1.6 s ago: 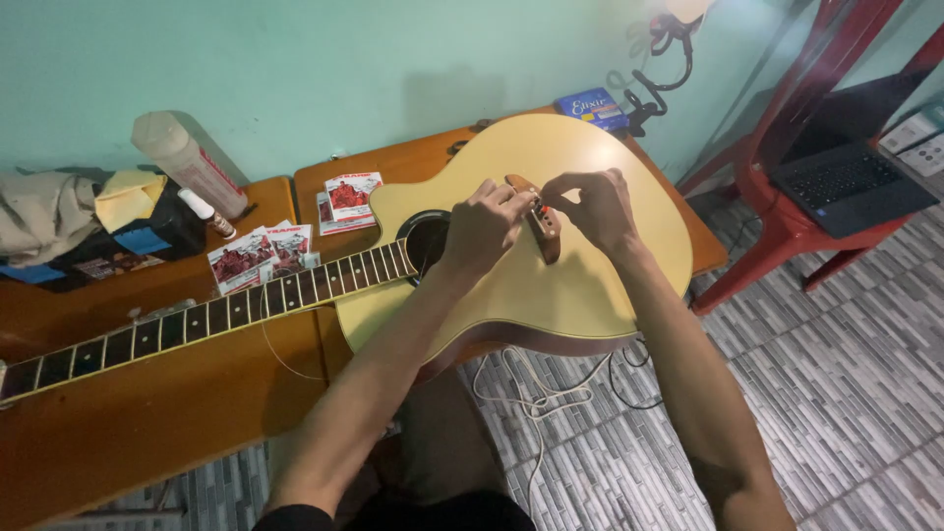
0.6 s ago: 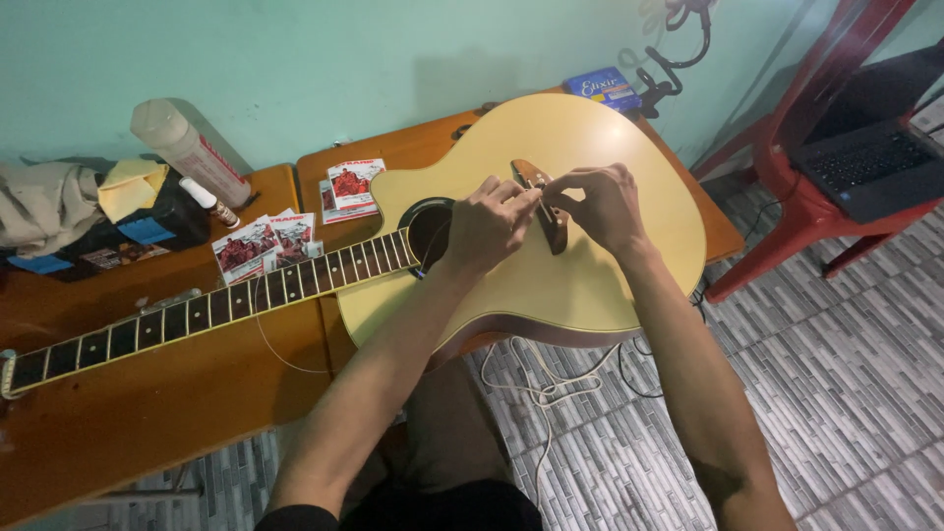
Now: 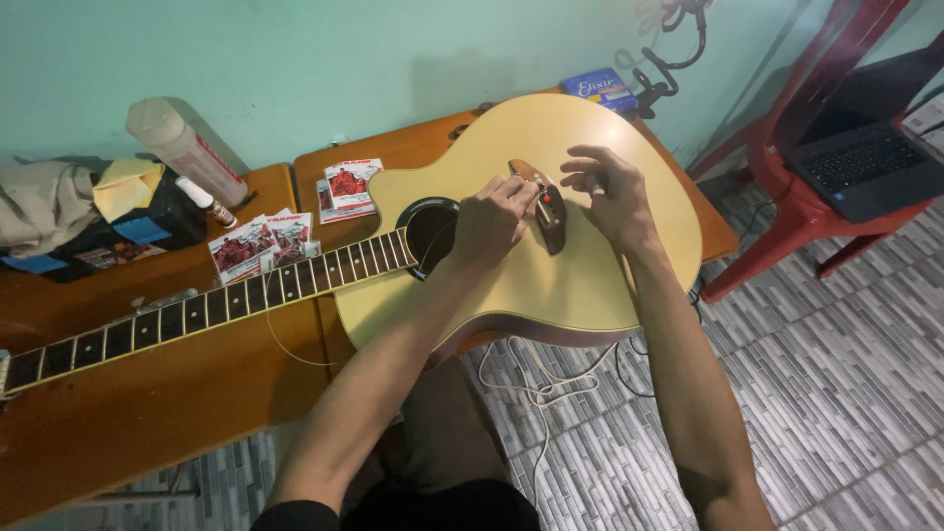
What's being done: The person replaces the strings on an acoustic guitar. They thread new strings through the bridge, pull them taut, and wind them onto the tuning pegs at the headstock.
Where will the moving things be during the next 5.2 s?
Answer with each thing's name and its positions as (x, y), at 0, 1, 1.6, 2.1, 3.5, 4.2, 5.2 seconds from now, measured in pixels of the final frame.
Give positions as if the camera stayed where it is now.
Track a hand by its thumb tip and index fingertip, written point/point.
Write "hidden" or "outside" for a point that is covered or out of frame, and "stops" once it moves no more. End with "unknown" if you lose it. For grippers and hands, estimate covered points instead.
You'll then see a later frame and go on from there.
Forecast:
right hand: (594, 184)/(570, 149) (551, 199)/(541, 184) (577, 180)/(554, 174) (558, 204)/(543, 197) (562, 191)/(552, 181) (551, 190)/(555, 173) (551, 186)/(545, 178)

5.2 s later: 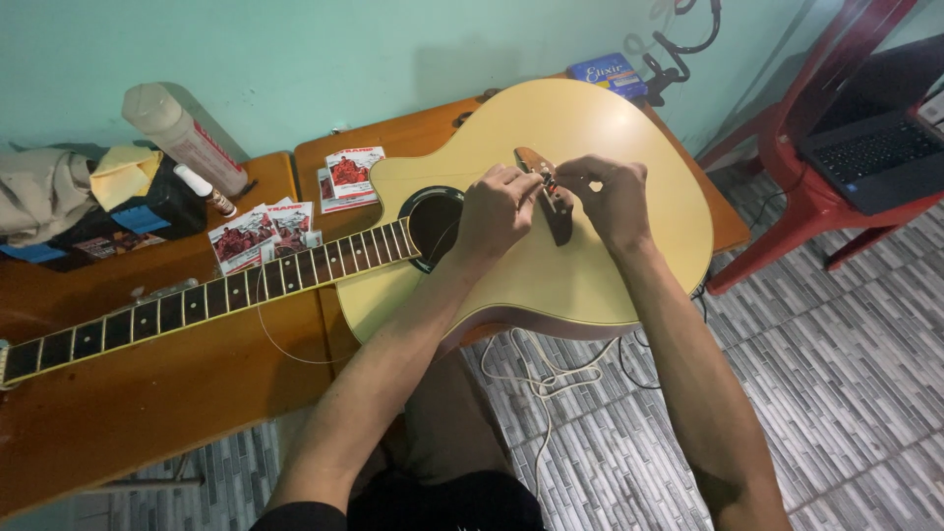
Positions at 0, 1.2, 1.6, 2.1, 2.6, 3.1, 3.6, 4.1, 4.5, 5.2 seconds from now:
thin steel guitar string: (264, 327) (272, 324) (271, 326) (275, 326) (281, 316) (288, 315) (331, 321) (328, 293) (322, 292) (320, 293)
left hand: (542, 186)/(544, 184) (544, 192)/(545, 190) (546, 191)/(541, 191) (543, 187)/(537, 183) (540, 190)/(543, 175) (531, 187)/(543, 171) (532, 189)/(543, 168) (534, 178)/(536, 164) (529, 179)/(532, 167) (527, 177)/(527, 164)
right hand: (559, 177)/(553, 168) (559, 180)/(555, 186) (567, 188)/(548, 180) (573, 193)/(556, 194) (566, 194)/(550, 185) (546, 173)/(544, 182) (542, 170)/(542, 181) (539, 168)/(539, 173) (534, 169)/(531, 187) (556, 185)/(551, 177)

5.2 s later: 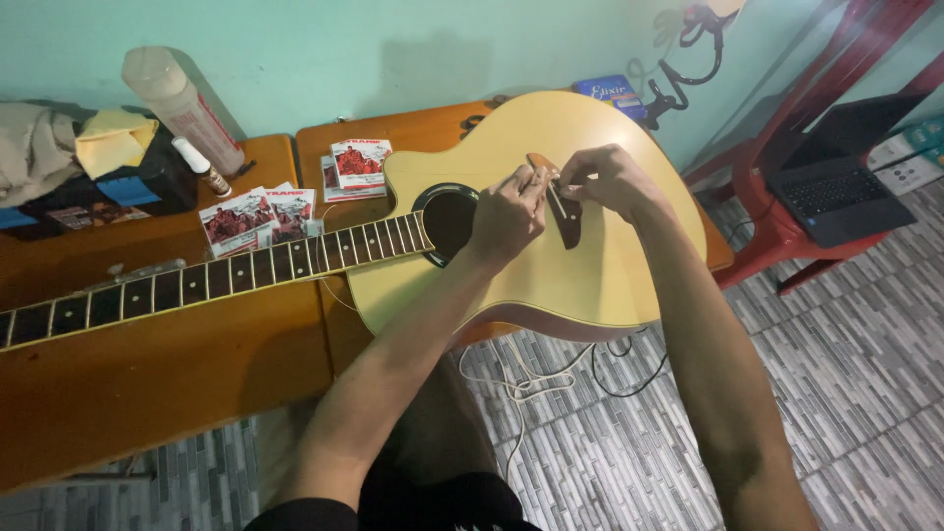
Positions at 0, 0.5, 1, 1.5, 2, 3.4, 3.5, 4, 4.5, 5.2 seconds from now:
red and white string packet: (360, 162) (360, 162) (360, 162) (360, 162) (360, 162) (360, 162) (360, 162) (349, 155) (286, 106) (271, 106)
thin steel guitar string: (326, 283) (332, 290) (324, 263) (313, 225) (355, 270) hidden hidden hidden hidden hidden
left hand: (543, 183)/(544, 171) (549, 187)/(554, 168) (365, 171)/(338, 191) (202, 221)/(210, 220) (216, 365)/(221, 348) (329, 188)/(323, 184) (358, 176)/(346, 163) (337, 161)/(317, 115) (292, 126)/(282, 102) (316, 151)/(296, 96)
right hand: (567, 193)/(563, 185) (567, 174)/(556, 173) (569, 191)/(573, 189) (570, 198)/(569, 196) (569, 201)/(563, 192) (341, 231)/(336, 215) (330, 214)/(322, 195) (335, 137)/(330, 125) (326, 93)/(359, 75) (312, 132)/(311, 120)

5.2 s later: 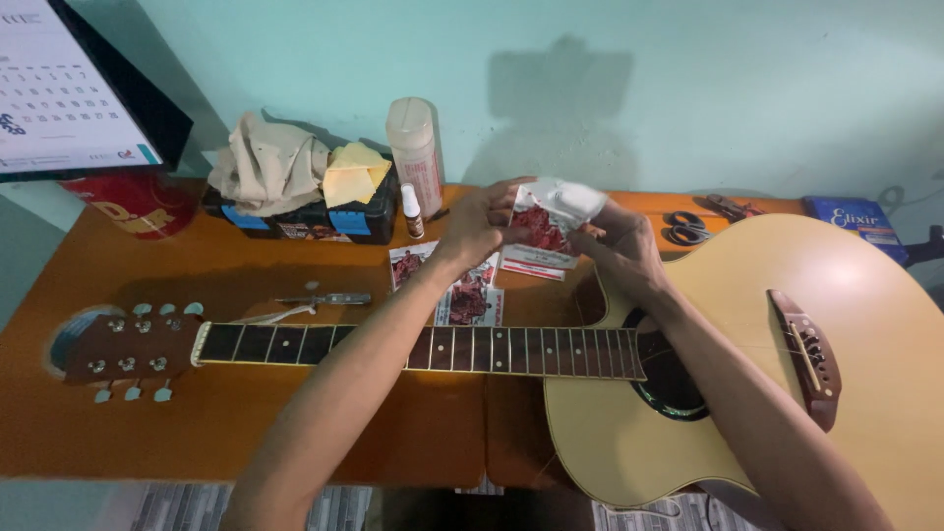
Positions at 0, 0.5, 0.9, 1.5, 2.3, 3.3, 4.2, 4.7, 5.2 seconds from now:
red and white string packet: (549, 217) (537, 227) (504, 218) (472, 286) stops
thin steel guitar string: hidden hidden (581, 211) (547, 204) (539, 207) (545, 189) (522, 191) (549, 205) (535, 194)
left hand: (536, 240)/(534, 181) (517, 220)/(513, 198) (474, 229)/(491, 205) (489, 203)/(497, 201) (540, 230)/(543, 214) (515, 197)/(509, 176) (498, 181)/(496, 172) (523, 206)/(517, 187) (484, 214)/(498, 182)
right hand: (554, 231)/(555, 218) (544, 237)/(570, 245) (596, 211)/(590, 216) (569, 233)/(564, 232) (554, 238)/(552, 236) (580, 221)/(579, 196) (551, 228)/(542, 201) (538, 245)/(536, 215) (589, 223)/(572, 222)

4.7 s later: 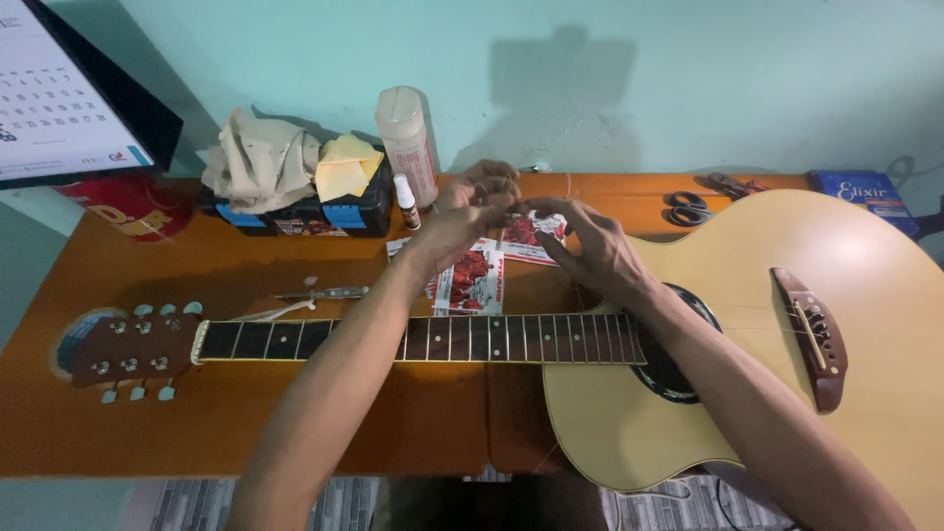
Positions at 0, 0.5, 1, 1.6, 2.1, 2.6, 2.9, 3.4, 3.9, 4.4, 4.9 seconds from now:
thin steel guitar string: (543, 192) (529, 181) (550, 159) (531, 206) (536, 182) (541, 172) (544, 182) (539, 191) (561, 193) (534, 175) (516, 245)
left hand: (516, 194)/(510, 174) (478, 203)/(491, 171) (433, 162)/(438, 139) (534, 193)/(540, 213) (512, 185)/(518, 176) (515, 177)/(526, 177) (521, 183)/(542, 190) (488, 158)/(538, 196) (480, 156)/(523, 205) (458, 143)/(479, 93) (462, 167)/(511, 172)
right hand: (533, 233)/(530, 202) (584, 208)/(567, 208) (562, 224)/(569, 218) (544, 235)/(537, 234) (555, 208)/(558, 195) (574, 201)/(565, 193) (566, 207)/(569, 180) (587, 217)/(577, 180) (612, 189)/(612, 174) (598, 179)/(598, 171) (502, 220)/(519, 157)

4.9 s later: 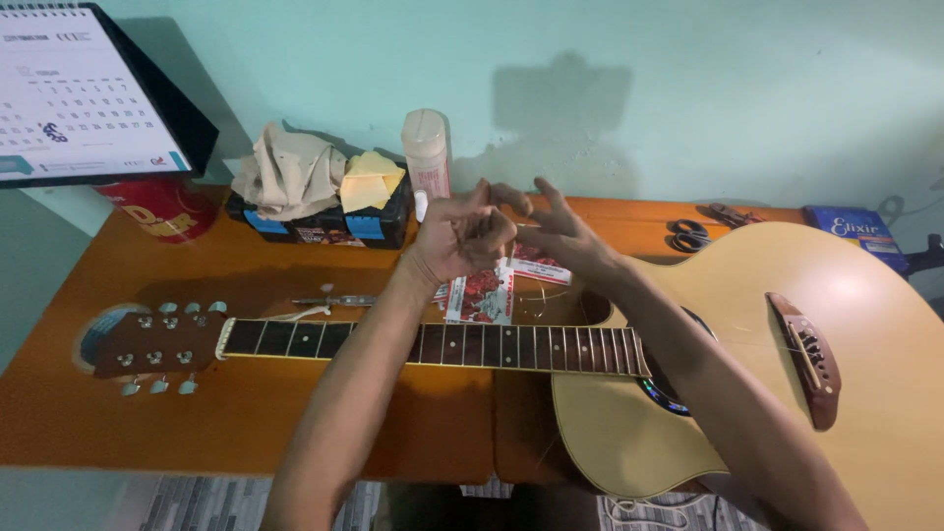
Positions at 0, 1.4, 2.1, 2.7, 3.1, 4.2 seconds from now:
thin steel guitar string: (531, 258) (540, 138) (562, 148) (564, 154) (556, 189) (532, 183)
left hand: (484, 183)/(530, 190) (327, 138)/(315, 124) (326, 190)/(310, 164) (516, 258)/(505, 177) (521, 214)/(529, 211) (500, 179)/(511, 207)
right hand: (519, 234)/(536, 177) (755, 102)/(754, 110) (753, 90)/(721, 61) (647, 161)/(640, 137) (597, 194)/(584, 181) (564, 188)/(574, 197)

